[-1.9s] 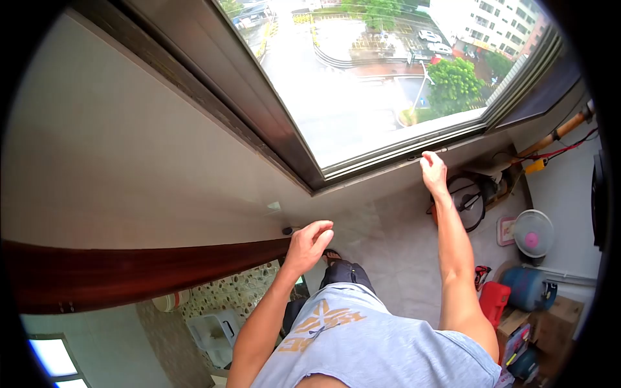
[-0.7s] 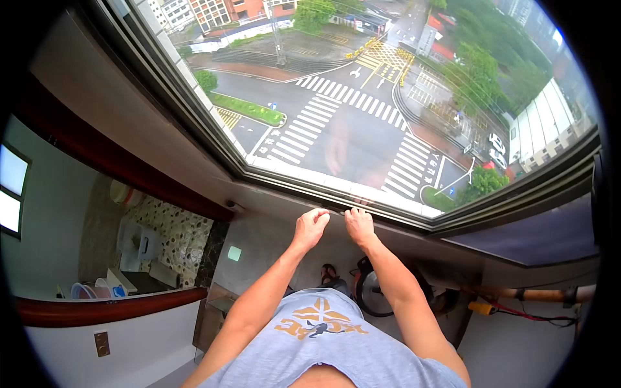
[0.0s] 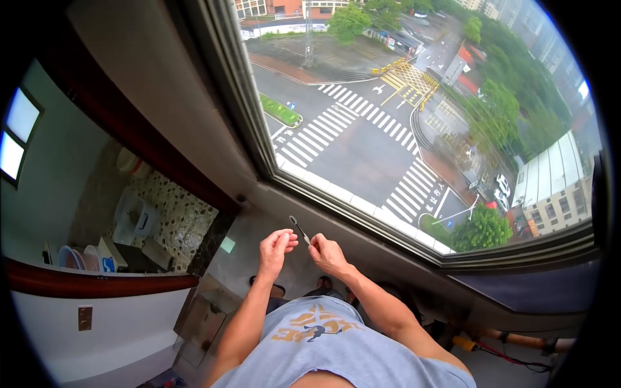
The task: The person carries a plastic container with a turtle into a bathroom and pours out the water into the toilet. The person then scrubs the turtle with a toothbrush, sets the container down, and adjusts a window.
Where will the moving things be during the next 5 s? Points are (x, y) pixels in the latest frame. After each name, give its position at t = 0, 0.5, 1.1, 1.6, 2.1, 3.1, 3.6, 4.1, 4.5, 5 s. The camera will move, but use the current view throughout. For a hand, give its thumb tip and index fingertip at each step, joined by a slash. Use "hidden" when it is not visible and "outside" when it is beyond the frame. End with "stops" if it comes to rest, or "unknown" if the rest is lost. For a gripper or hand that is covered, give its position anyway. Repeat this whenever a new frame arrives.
toothbrush with black head: (305, 237) (171, 232) (126, 200) (99, 178) (83, 182) (129, 205) (122, 198) (115, 194) (113, 204) (114, 206)
clear plastic container: (135, 219) (135, 219) (135, 219) (135, 219) (135, 219) (135, 219) (137, 213) (125, 211) (120, 210) (117, 210)
olive green turtle: hidden (135, 208) (135, 208) (135, 208) (135, 208) (135, 208) (137, 206) (127, 208) (121, 210) (120, 212)
left hand: (286, 234)/(293, 232) (148, 248)/(156, 246) (112, 218)/(117, 217) (95, 203)/(99, 202) (86, 213)/(89, 212) (132, 220)/(135, 223) (144, 220)/(148, 222) (129, 216)/(133, 218) (123, 213)/(126, 216) (119, 214)/(122, 216)
right hand: (311, 247)/(315, 244) (176, 235)/(179, 234) (127, 200)/(129, 201) (100, 178)/(101, 179) (83, 181)/(85, 182) (129, 202)/(129, 203) (121, 195)/(122, 196) (115, 190)/(116, 191) (115, 199)/(114, 202) (116, 202)/(116, 205)

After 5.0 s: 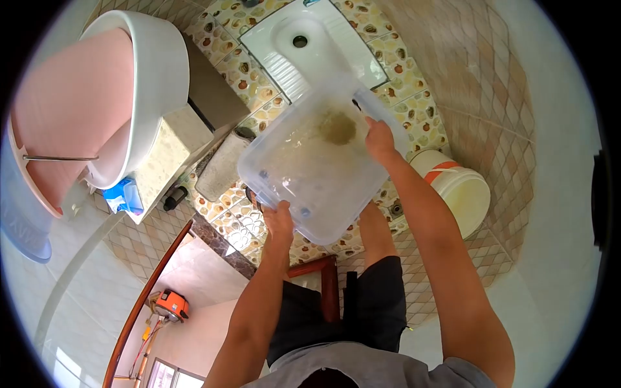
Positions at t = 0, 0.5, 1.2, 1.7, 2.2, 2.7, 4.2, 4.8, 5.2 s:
toothbrush with black head: (366, 114) (337, 137) (310, 142) (304, 148) (310, 136) (305, 129) (305, 110) (304, 102) (305, 97)
clear plastic container: (323, 159) (325, 153) (310, 147) (306, 141) (301, 128) (297, 121) (293, 101) (293, 92) (292, 87)
olive green turtle: (337, 128) (307, 138) (298, 146) (312, 151) (310, 143) (310, 140) (312, 128) (313, 126) (315, 124)
left hand: (285, 202)/(280, 198) (288, 195)/(281, 193) (273, 189)/(273, 195) (270, 185)/(273, 193) (262, 169)/(266, 178) (260, 154)/(264, 165) (248, 115)/(254, 138) (247, 100)/(247, 116) (246, 88)/(248, 101)
right hand: (370, 136)/(366, 121) (349, 150)/(343, 141) (326, 157)/(316, 144) (315, 156)/(308, 150) (321, 142)/(312, 135) (316, 137)/(315, 136) (313, 114)/(314, 116) (312, 106)/(314, 107) (313, 99)/(316, 100)

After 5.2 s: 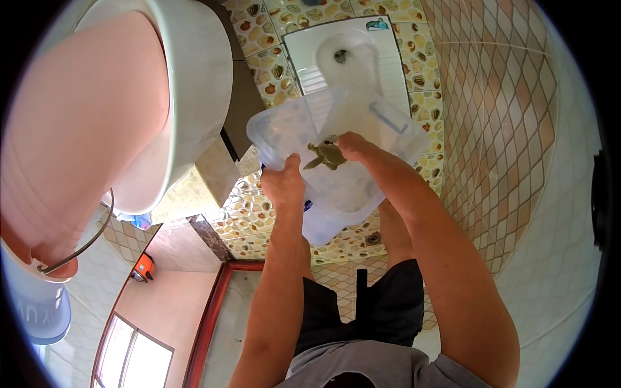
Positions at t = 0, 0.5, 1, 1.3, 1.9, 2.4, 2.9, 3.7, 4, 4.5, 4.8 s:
toothbrush with black head: (336, 144) (338, 140) (331, 139) (334, 138) (338, 133) (342, 129) (355, 122) (353, 114) (356, 109) (356, 109) (355, 120)
clear plastic container: (337, 162) (339, 158) (338, 154) (341, 153) (335, 148) (337, 137) (340, 138) (340, 129) (344, 128) (346, 133) (346, 143)
olive green turtle: (330, 154) (333, 152) (330, 144) (330, 139) (335, 137) (343, 134) (346, 132) (349, 115) (354, 112) (355, 115) (356, 126)
left hand: (294, 154)/(290, 161) (299, 146)/(291, 148) (295, 133)/(288, 133) (298, 135)/(289, 134) (290, 125)/(285, 127) (294, 104)/(290, 109) (291, 98)/(286, 110) (294, 80)/(286, 93) (299, 76)/(289, 89) (302, 78)/(293, 91) (304, 105)/(292, 115)
right hand: (343, 150)/(344, 151) (345, 145)/(347, 146) (339, 143)/(341, 142) (343, 143)/(342, 144) (353, 136)/(349, 137) (356, 128)/(352, 129) (367, 123)/(360, 124) (369, 114)/(360, 117) (368, 113)/(360, 115) (368, 114)/(360, 113) (367, 126)/(358, 125)

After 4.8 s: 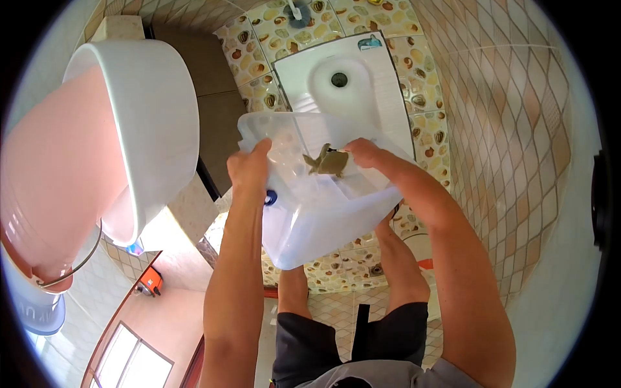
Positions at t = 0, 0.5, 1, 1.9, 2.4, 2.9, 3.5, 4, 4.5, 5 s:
toothbrush with black head: (344, 150) (381, 212) (406, 251) (353, 384) (338, 380) (336, 347) stops
clear plastic container: (318, 182) (324, 211) (327, 210) (325, 316) (333, 326) (341, 307) (347, 303) stops
olive green turtle: (330, 163) (340, 183) (352, 163) (355, 318) (357, 329) (359, 307) (364, 301) (361, 290) stops
left hand: (269, 144)/(262, 154) (263, 219)/(245, 224) (269, 257)/(257, 241) (285, 314)/(294, 302) (317, 324)/(322, 317) (329, 298)/(334, 292) (335, 290)/(341, 276) (303, 311)/(303, 304) (278, 323)/(278, 315) (268, 328)/(267, 320)
right hand: (357, 157)/(349, 155) (392, 226)/(387, 213) (405, 267)/(404, 256) (342, 387)/(338, 383) (331, 384)/(331, 381) (331, 350)/(329, 347) (338, 348)/(336, 347) stops

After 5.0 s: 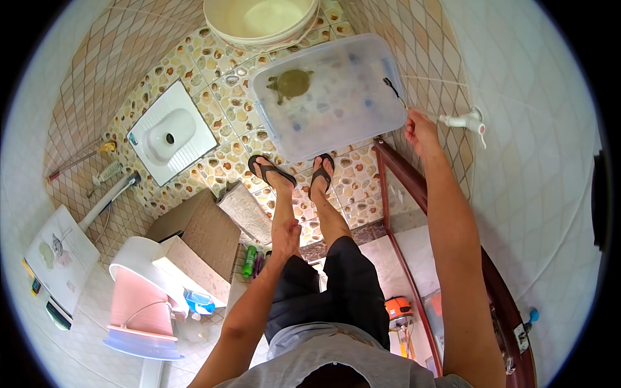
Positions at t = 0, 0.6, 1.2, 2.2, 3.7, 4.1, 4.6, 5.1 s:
toothbrush with black head: (402, 103) (405, 105) (409, 105) (419, 123) (422, 133) (412, 180) (405, 246) (359, 353)
left hand: (299, 226)/(296, 222) (303, 222)/(302, 218) (299, 228)/(297, 223) (293, 236)/(291, 231) (370, 180)/(366, 162) (409, 202)/(397, 202) (386, 277)/(379, 266) (334, 357)/(341, 334)
right hand: (410, 110)/(407, 112) (413, 111)/(409, 114) (420, 113)/(418, 118) (431, 128)/(425, 133) (422, 157)/(420, 145) (409, 215)/(428, 192) outside/(457, 381) outside

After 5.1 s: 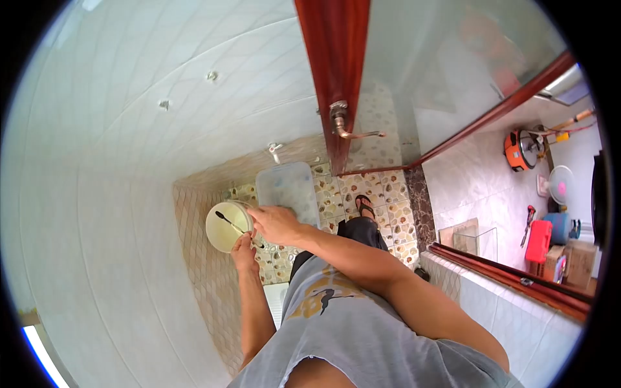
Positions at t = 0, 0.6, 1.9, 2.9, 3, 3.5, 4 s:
toothbrush with black head: (240, 230) (235, 232) (219, 262) (252, 283) (253, 288) (262, 292) (262, 298)
left hand: (246, 234)/(250, 232) (243, 238)/(246, 235) (226, 263)/(231, 259) (259, 278)/(262, 273) (260, 283)/(262, 277) (268, 287)/(271, 281) (268, 293)/(270, 287)
right hand: (257, 226)/(251, 210) (267, 228)/(260, 212) (282, 192)/(277, 184) (257, 182)/(248, 179) (253, 180)/(245, 178) (251, 171)/(246, 169) (253, 173)/(251, 172)

